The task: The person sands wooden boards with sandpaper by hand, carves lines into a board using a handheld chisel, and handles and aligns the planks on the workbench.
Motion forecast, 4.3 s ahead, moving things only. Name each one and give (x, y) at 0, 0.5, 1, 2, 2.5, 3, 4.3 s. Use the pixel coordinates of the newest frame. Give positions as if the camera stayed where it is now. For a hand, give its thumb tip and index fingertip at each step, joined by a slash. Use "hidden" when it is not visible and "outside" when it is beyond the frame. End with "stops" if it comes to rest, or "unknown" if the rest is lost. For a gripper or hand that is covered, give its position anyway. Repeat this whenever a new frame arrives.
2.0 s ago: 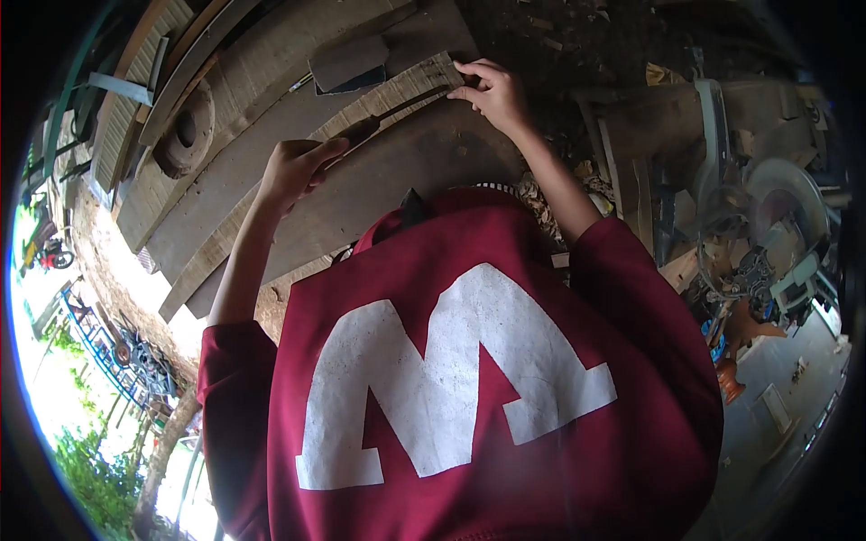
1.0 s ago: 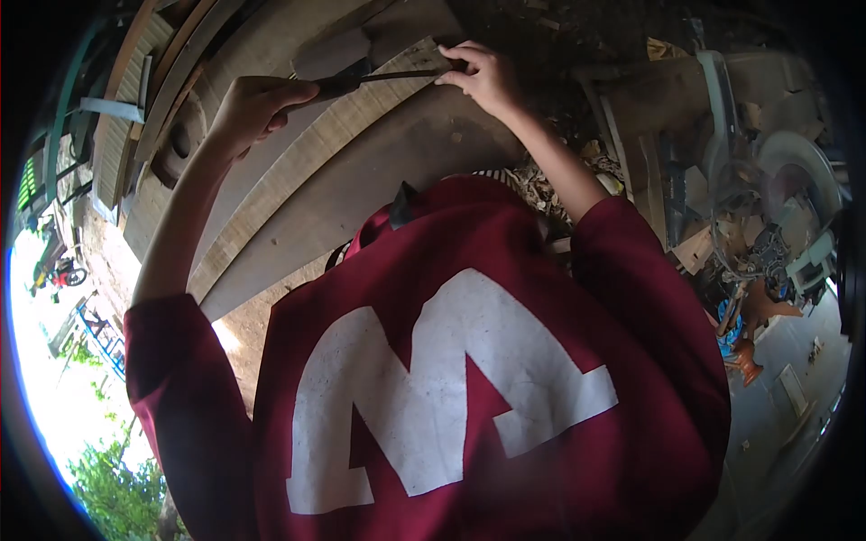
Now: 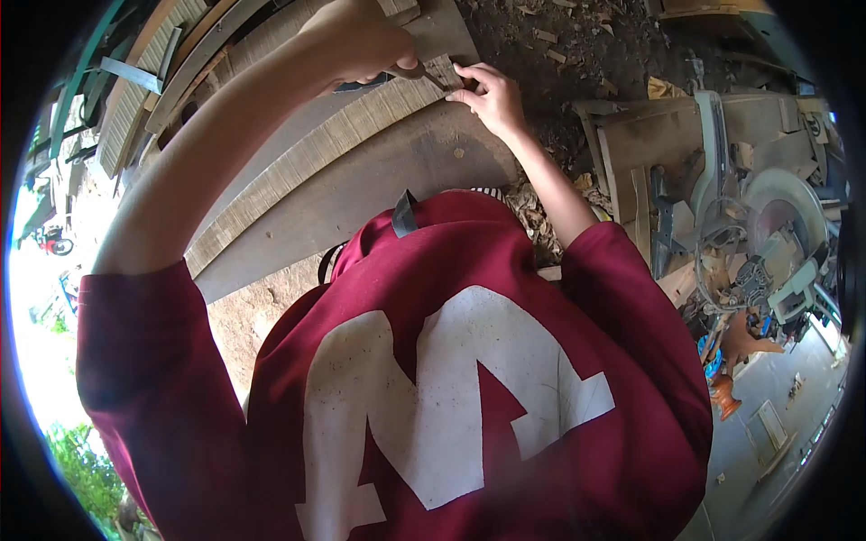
wooden-handled chisel: (417, 69) (447, 77) (350, 153) (378, 171) (377, 169) (266, 149) (299, 97)
long narrow curved wooden plank: (304, 160) (316, 153) (283, 177) stops
left hand: (407, 58)/(374, 68) (451, 55)/(432, 49) (311, 177)/(320, 184) (347, 211)/(354, 201) (349, 210)/(355, 199) (246, 196)/(248, 183) (258, 127)/(248, 108)
right hand: (450, 96)/(456, 72) (448, 98)/(456, 72) (451, 97)/(456, 70) (440, 88)/(454, 71) (495, 50)/(485, 40) (491, 48)/(493, 19) (560, 113)/(582, 50)

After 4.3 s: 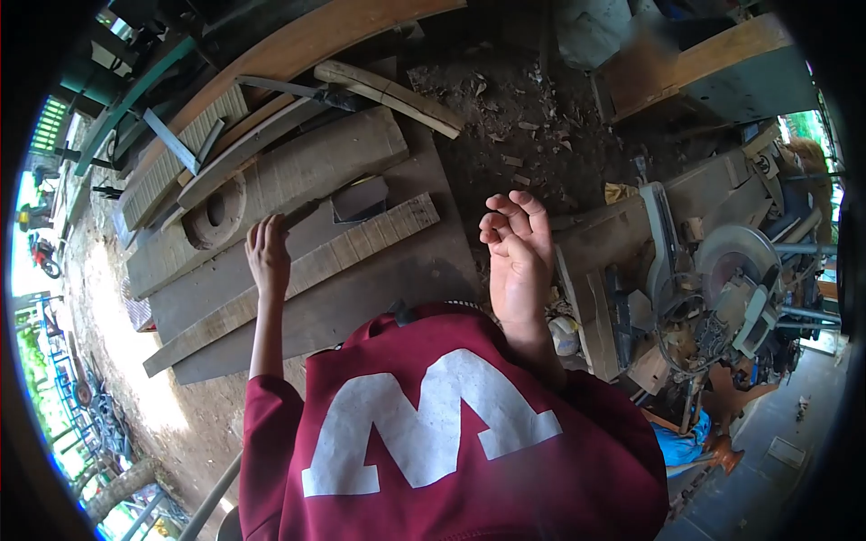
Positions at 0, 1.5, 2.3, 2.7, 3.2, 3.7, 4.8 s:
long narrow curved wooden plank: (298, 276) (309, 310) (306, 309) (306, 308) (305, 310) (298, 315) (260, 331)
left hand: (281, 234)/(277, 216) (341, 311)/(327, 296) (340, 310)/(322, 278) (339, 311)/(323, 278) (339, 311)/(324, 278) (342, 311)/(320, 279) (284, 354)/(282, 338)
right hand: (500, 238)/(513, 193) (459, 247)/(448, 244) (448, 260)/(433, 225) (447, 259)/(433, 226) (448, 261)/(436, 227) (436, 271)/(421, 227) (324, 296)/(318, 273)

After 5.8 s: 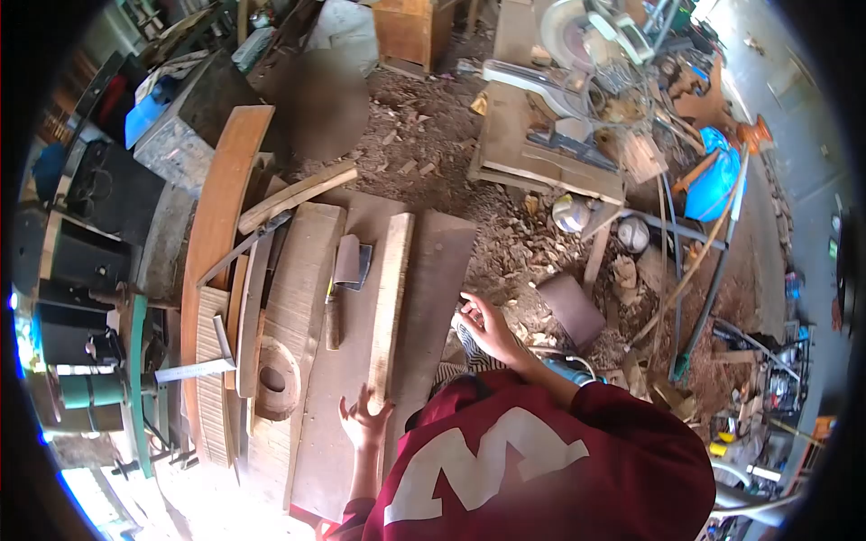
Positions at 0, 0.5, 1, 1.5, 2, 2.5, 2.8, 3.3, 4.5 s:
long narrow curved wooden plank: (379, 379) (354, 391) (361, 376) (372, 368) (377, 382) (373, 377) (374, 373) (371, 384) (374, 387)
left hand: (388, 403)/(365, 385) (362, 391)/(342, 381) (364, 389)/(354, 371) (381, 388)/(366, 370) (360, 385)/(332, 385) (342, 392)/(316, 397) (344, 393)/(320, 393) (342, 392)/(325, 389) (341, 389)/(328, 395)
right hand: (458, 318)/(464, 295) (460, 332)/(461, 323) (462, 327)/(460, 320) (458, 326)/(455, 319) (454, 300)/(454, 293) (398, 235)/(396, 212) (399, 230)/(398, 215) (400, 230)/(397, 217) (412, 231)/(406, 227)

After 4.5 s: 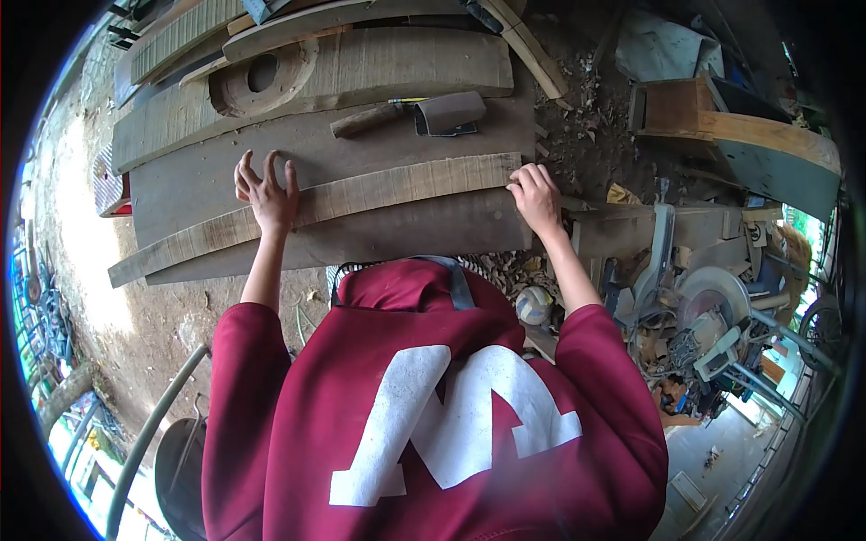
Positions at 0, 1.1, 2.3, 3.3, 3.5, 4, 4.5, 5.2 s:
long narrow curved wooden plank: (311, 206) (283, 220) (260, 215) (289, 232) (284, 232) (265, 235) (261, 228) (248, 225)
left hand: (289, 165)/(274, 152) (304, 227)/(299, 195) (260, 228)/(261, 213) (282, 223)/(267, 198) (282, 224)/(268, 199) (285, 230)/(269, 206) (285, 226)/(273, 199) (271, 235)/(273, 191)
right hand: (513, 185)/(518, 179) (424, 202)/(437, 174) (417, 202)/(414, 188) (503, 215)/(512, 220) (501, 213)/(509, 217) (506, 214)/(515, 220) (506, 195)/(514, 203) (549, 190)/(546, 182)

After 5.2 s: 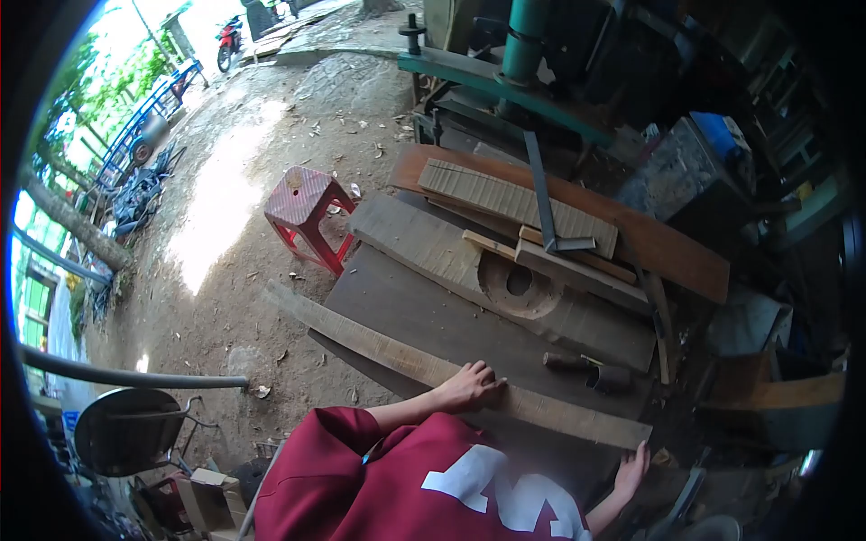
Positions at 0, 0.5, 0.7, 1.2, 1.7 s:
long narrow curved wooden plank: (453, 379) (475, 382) (479, 399) (497, 408) (502, 407)
left hand: (481, 402)/(507, 379) (495, 394)/(517, 383) (492, 407)/(502, 400) (467, 414)/(466, 410) (465, 414)/(467, 413)
right hand: (645, 445)/(643, 439) (665, 430)/(667, 422) (657, 418)/(667, 410) (655, 397)/(665, 393) (661, 383)/(679, 378)

